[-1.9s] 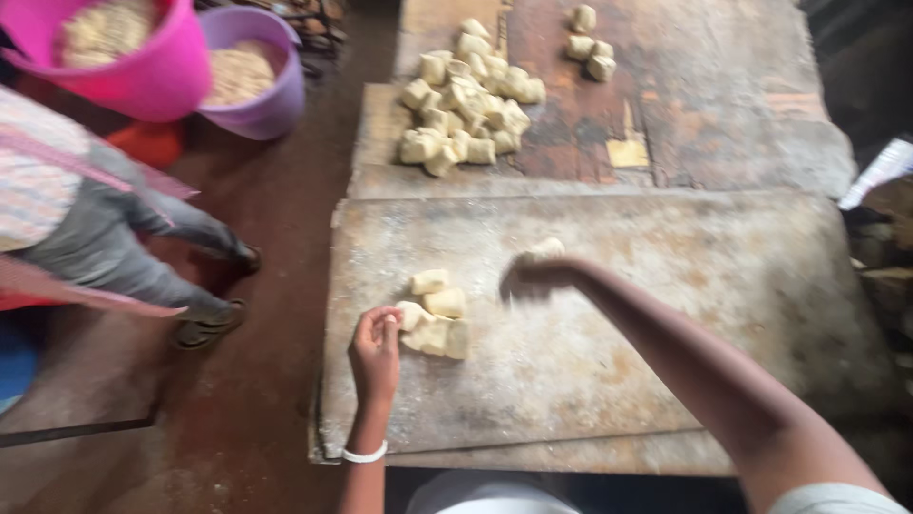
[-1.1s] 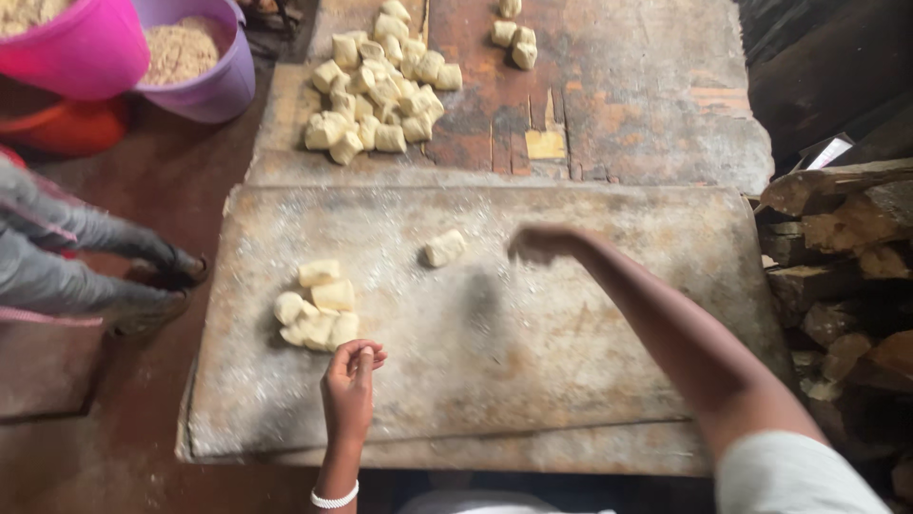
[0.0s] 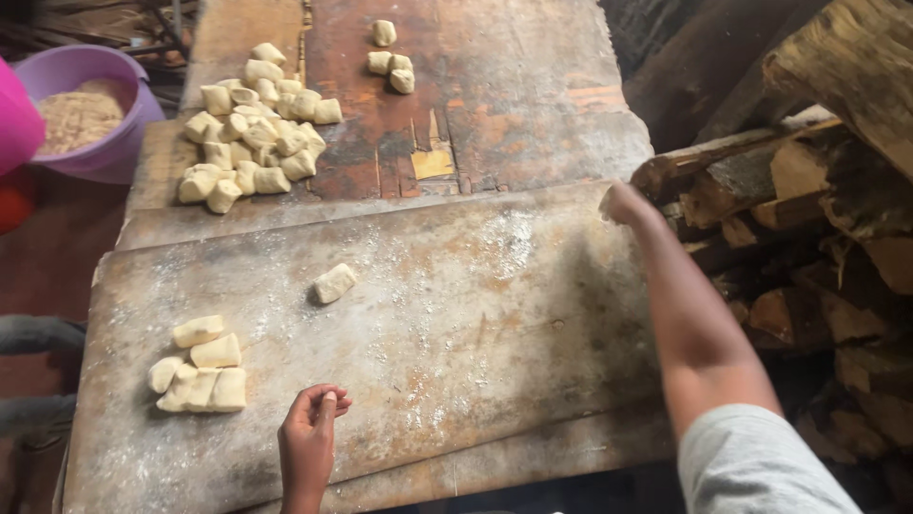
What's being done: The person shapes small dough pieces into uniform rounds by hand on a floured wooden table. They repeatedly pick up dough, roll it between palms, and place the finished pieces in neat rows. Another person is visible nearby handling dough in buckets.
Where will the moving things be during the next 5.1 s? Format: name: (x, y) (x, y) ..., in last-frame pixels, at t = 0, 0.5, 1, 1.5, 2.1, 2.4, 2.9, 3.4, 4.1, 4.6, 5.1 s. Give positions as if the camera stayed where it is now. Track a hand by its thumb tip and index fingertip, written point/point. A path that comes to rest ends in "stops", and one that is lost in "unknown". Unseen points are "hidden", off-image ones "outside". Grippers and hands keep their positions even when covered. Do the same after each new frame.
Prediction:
small dough piece: (334, 283) (334, 283) (334, 283) (334, 283) (334, 283) (345, 247) (138, 255) (136, 250) (122, 246) stops
small dough piece: (197, 330) (197, 330) (197, 330) (197, 330) (197, 330) (197, 330) (197, 330) (197, 330) (197, 330) (182, 288) (108, 279)
left hand: (330, 395)/(337, 390) (375, 372)/(381, 370) (408, 376)/(413, 373) (385, 390)/(389, 387) (201, 365)/(175, 348) (252, 316)/(245, 291) (143, 268)/(131, 247) (148, 253)/(139, 235) (161, 281)/(154, 258) (204, 307)/(210, 294) (148, 290)/(129, 265)
right hand: (599, 205)/(604, 208) (591, 201)/(586, 198) (605, 319)/(593, 303) (643, 339)/(633, 323) (377, 299)/(360, 256) (355, 256)/(358, 233) (189, 254)/(182, 237) (171, 253)/(170, 234) (209, 275)/(209, 264) (207, 298)/(212, 285) (142, 288)/(144, 273)

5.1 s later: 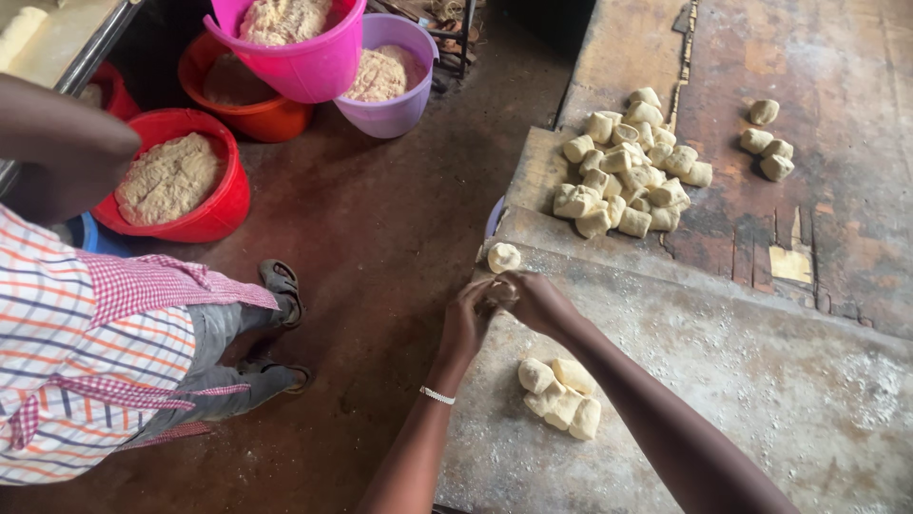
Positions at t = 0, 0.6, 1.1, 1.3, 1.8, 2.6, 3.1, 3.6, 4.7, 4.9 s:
small dough piece: (573, 376) (573, 376) (573, 376) (573, 376) (581, 386) (508, 367) (521, 356) (487, 342) (487, 351) (482, 351)
small dough piece: (535, 376) (535, 376) (535, 376) (548, 395) (542, 404) (534, 419) stops
left hand: (498, 305)/(494, 277) (491, 301)/(494, 286) (533, 350)/(520, 323) (561, 418)/(554, 375) (577, 441)/(575, 424) outside (649, 451)/(678, 446) (469, 348)/(477, 327) (478, 345)/(474, 334) (496, 379)/(490, 355)
right hand: (494, 301)/(492, 284) (508, 297)/(505, 289) (569, 361)/(561, 343) (589, 405)/(576, 369) (590, 389)/(586, 368) (516, 370)/(508, 348) (527, 356)/(519, 335) (488, 351)/(481, 323) (495, 355)/(490, 336) (548, 400)/(538, 374)

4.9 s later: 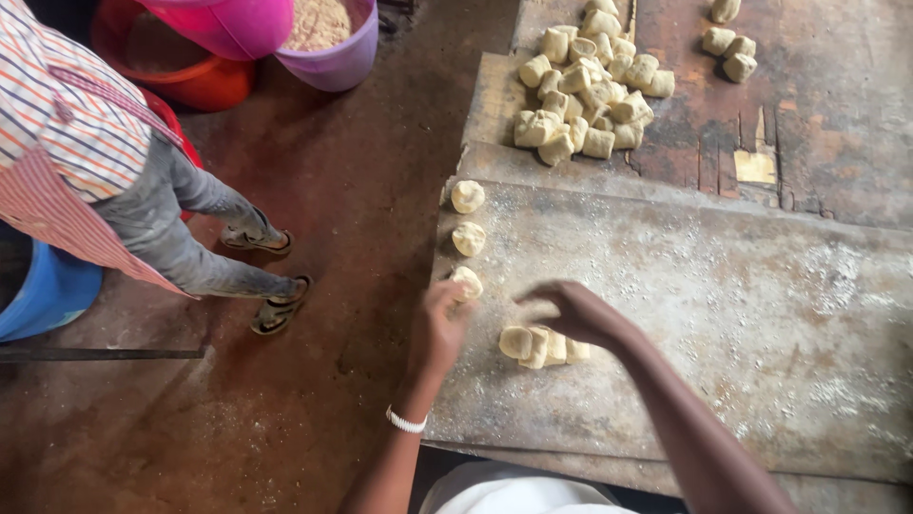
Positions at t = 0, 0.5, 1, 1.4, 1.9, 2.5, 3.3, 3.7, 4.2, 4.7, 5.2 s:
small dough piece: (516, 341) (540, 364) (490, 368) (457, 327) (454, 329) (464, 329) stops
small dough piece: (535, 348) (564, 361) (564, 358) (564, 355) (564, 355) (564, 355) (518, 352) (481, 404) (460, 370) (459, 376) (455, 377)
small dough piece: (556, 348) (580, 363) (585, 357) (585, 357) (585, 357) (594, 364) (587, 379) (589, 397) stops
small dough piece: (578, 348) (597, 364) (608, 362) (608, 362) (608, 362) (612, 370) (617, 384) (619, 393) (619, 393) (619, 393) (595, 410)
left hand: (474, 308)/(466, 285) (537, 381)/(546, 346) (494, 376)/(484, 347) (443, 332)/(441, 314) (441, 335)/(442, 319) (556, 374)/(543, 346) (531, 357)/(524, 348) (483, 424)/(485, 374) (448, 382)/(451, 354) (449, 382)/(448, 366) (449, 382)/(449, 367)
right hand: (529, 324)/(518, 302) (582, 384)/(583, 341) (532, 384)/(518, 339) (465, 333)/(456, 316) (467, 333)/(461, 317) (587, 393)/(604, 339) (588, 403)/(583, 357) (508, 430)/(488, 379) (467, 385)/(459, 360) (474, 378)/(465, 362) (575, 402)/(577, 357)

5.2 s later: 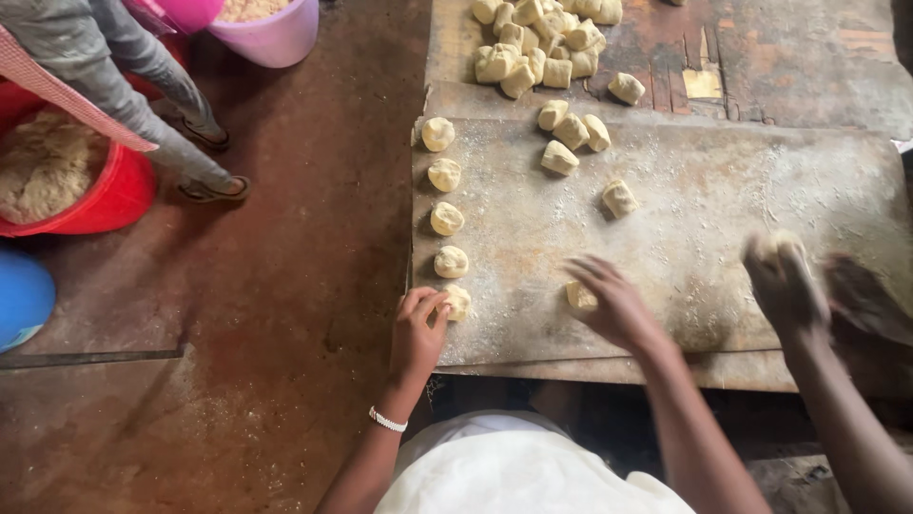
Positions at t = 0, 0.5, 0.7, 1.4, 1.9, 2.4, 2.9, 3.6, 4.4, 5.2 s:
small dough piece: (579, 296) (545, 318) (527, 333) (445, 342) (464, 342) (484, 293) (475, 266) (517, 243) (501, 175) (495, 169)
small dough piece: (587, 302) (568, 323) (558, 336) (533, 320) (572, 271) (498, 141) (490, 136) (493, 128) stops
left hand: (449, 308)/(446, 295) (569, 323)/(562, 307) (548, 338)/(537, 323) (458, 355)/(448, 323) (471, 342)/(468, 322) (491, 291)/(489, 282) (482, 265)/(479, 257) (486, 208)/(476, 219) (489, 236)/(497, 235) (458, 224)/(469, 224)
right hand: (568, 308)/(562, 266) (558, 348)/(553, 299) (551, 366)/(538, 318) (553, 321)/(522, 293) (583, 267)/(564, 265) (495, 155)/(497, 136) (502, 137)/(482, 126) (521, 269)/(495, 240) (514, 175)/(493, 167) (597, 209)/(607, 196)

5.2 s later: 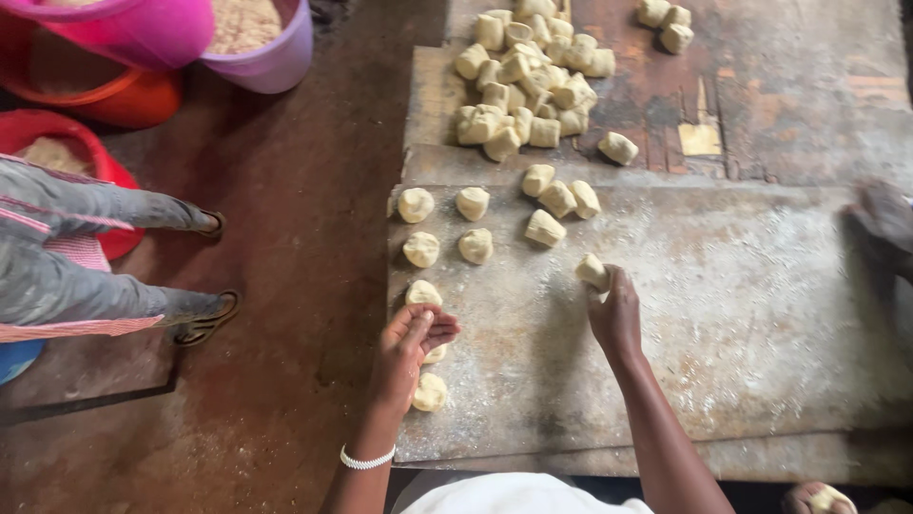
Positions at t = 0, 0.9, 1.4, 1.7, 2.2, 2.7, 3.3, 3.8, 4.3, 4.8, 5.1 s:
small dough piece: (592, 271) (481, 292) (471, 293) stops
small dough piece: (545, 228) (545, 228) (546, 237) (500, 334) (485, 342) (476, 336) stops
small dough piece: (583, 198) (583, 198) (583, 198) (583, 198) (583, 198) (579, 200) (523, 385) (480, 397) (484, 388) stops
small dough piece: (558, 198) (558, 198) (558, 198) (558, 198) (558, 198) (558, 198) (558, 198) (558, 198) (552, 190) (547, 344) (451, 429)
left hand: (428, 316)/(441, 314) (395, 332)/(410, 328) (400, 336)/(414, 333) (411, 338)/(413, 327) (435, 358)/(434, 343) (476, 356)/(477, 342) (426, 384)/(424, 368) (435, 408)/(437, 389) (428, 387)/(426, 376) (417, 392)/(415, 375) (412, 408)/(410, 395)
right hand: (583, 285)/(595, 270) (497, 288)/(481, 272) (538, 243)/(549, 236) (503, 345)/(495, 325) (494, 337)/(478, 327) (565, 223)/(582, 184) (523, 395)/(510, 365) (492, 388)/(478, 370) (546, 205)/(562, 186) (559, 343)/(552, 320) (460, 443)/(448, 411)

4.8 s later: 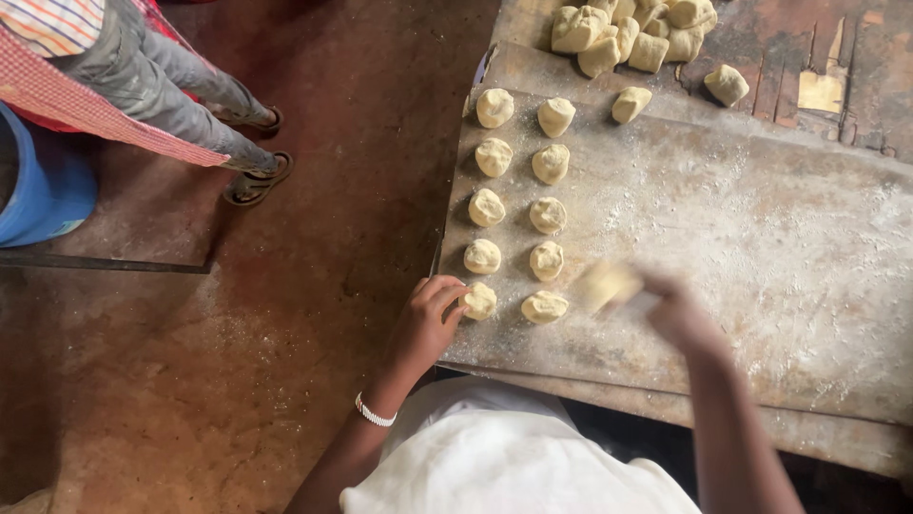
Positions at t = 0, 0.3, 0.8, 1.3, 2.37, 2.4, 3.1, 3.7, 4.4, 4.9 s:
small dough piece: (605, 287) (492, 351) (482, 340) stops
small dough piece: (631, 103) (631, 103) (631, 103) (631, 103) (576, 120) (575, 120) (577, 130) stops
small dough piece: (726, 84) (726, 84) (726, 84) (726, 84) (726, 84) (726, 84) (726, 84) (615, 163) (578, 168) (578, 168)
left hand: (466, 310)/(466, 293) (459, 323)/(459, 310) (454, 317)/(454, 309) (604, 197)/(597, 196) (556, 250)/(548, 251) (555, 250)/(548, 251) (550, 257)/(544, 254) (567, 239)/(562, 240) (570, 241)/(565, 242) (577, 238)/(570, 238)
right hand: (617, 289)/(611, 268) (497, 367)/(490, 336) (514, 350)/(510, 317) (637, 151)/(618, 117) (575, 130)/(557, 120) (573, 130)/(557, 121) (625, 96)/(625, 103) (589, 183)/(582, 163) (607, 125)/(592, 126) (634, 69)/(634, 43)

